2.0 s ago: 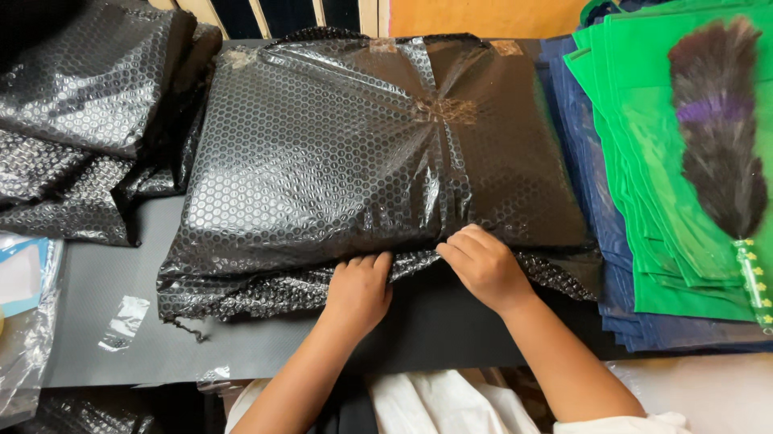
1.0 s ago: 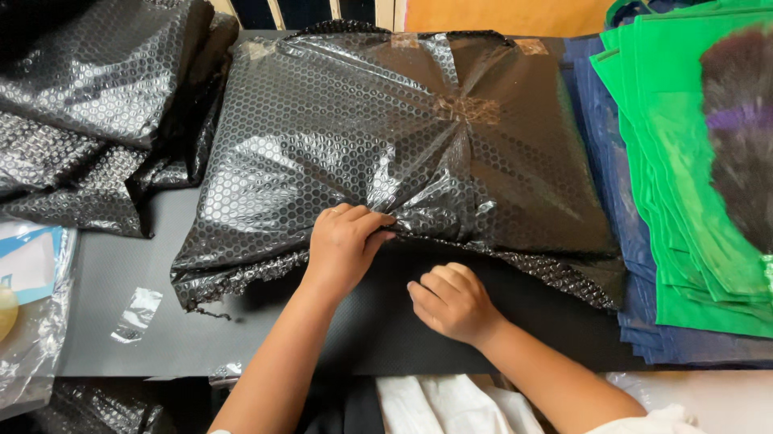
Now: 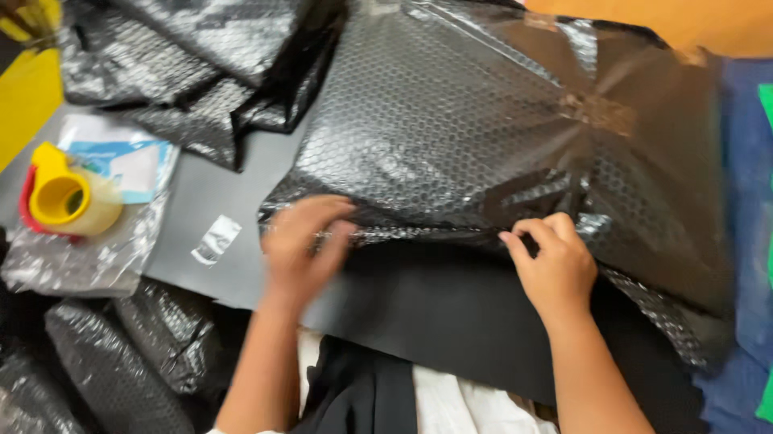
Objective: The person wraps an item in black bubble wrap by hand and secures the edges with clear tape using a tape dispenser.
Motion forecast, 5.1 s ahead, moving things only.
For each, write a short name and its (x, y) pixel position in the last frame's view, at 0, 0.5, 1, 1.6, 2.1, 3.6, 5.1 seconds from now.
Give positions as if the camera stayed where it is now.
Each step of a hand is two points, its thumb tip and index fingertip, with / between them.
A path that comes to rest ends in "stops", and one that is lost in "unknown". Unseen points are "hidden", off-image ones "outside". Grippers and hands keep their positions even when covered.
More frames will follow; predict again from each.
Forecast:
strip of clear tape: (216, 240) (216, 240) (219, 238) (221, 234) hidden (508, 260) (584, 310)
left hand: (345, 224)/(344, 211) (197, 252)/(192, 254) (195, 249)/(187, 253) (196, 248)/(205, 251) (201, 251)/(213, 255) (457, 283)/(475, 277) (558, 257)/(551, 248)
right hand: (506, 238)/(518, 237) (514, 238)/(521, 240) (514, 237)/(524, 239) (513, 238)/(522, 239) (515, 240)/(524, 243) (524, 240)/(526, 238) (585, 308)/(608, 296)

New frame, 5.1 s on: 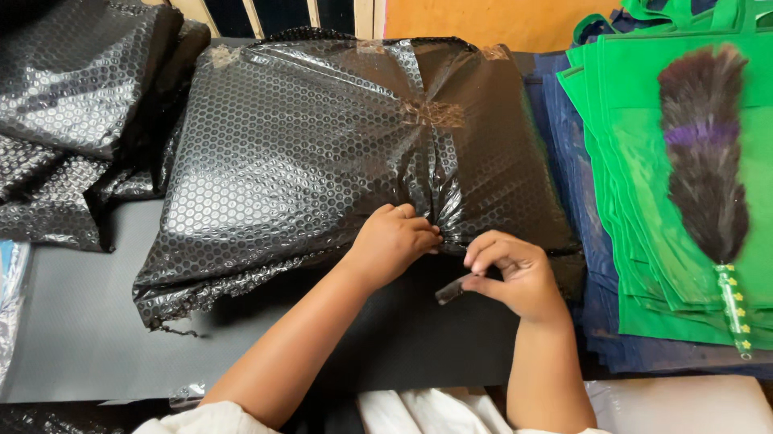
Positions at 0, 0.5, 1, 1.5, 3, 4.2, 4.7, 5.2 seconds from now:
black bubble-wrapped package: (360, 166) (361, 166) (357, 167) (360, 166) (362, 168) (367, 170) (369, 165) (379, 166)
strip of clear tape: (453, 289) (437, 239) (436, 224) (433, 215) (435, 218) (438, 226) (430, 229) (430, 229)
left hand: (437, 248)/(430, 242) (430, 238)/(434, 228) (427, 264)/(439, 199) (420, 255)/(428, 214) (426, 243)/(423, 217) (421, 264)/(429, 216) (228, 326)/(177, 283) (164, 332)/(164, 290)
right hand: (459, 287)/(473, 271) (437, 244)/(451, 234) (439, 233)/(454, 222) (439, 225)/(450, 235) (433, 219)/(455, 207) (440, 256)/(444, 209) (487, 270)/(499, 241) (334, 309)/(325, 288)

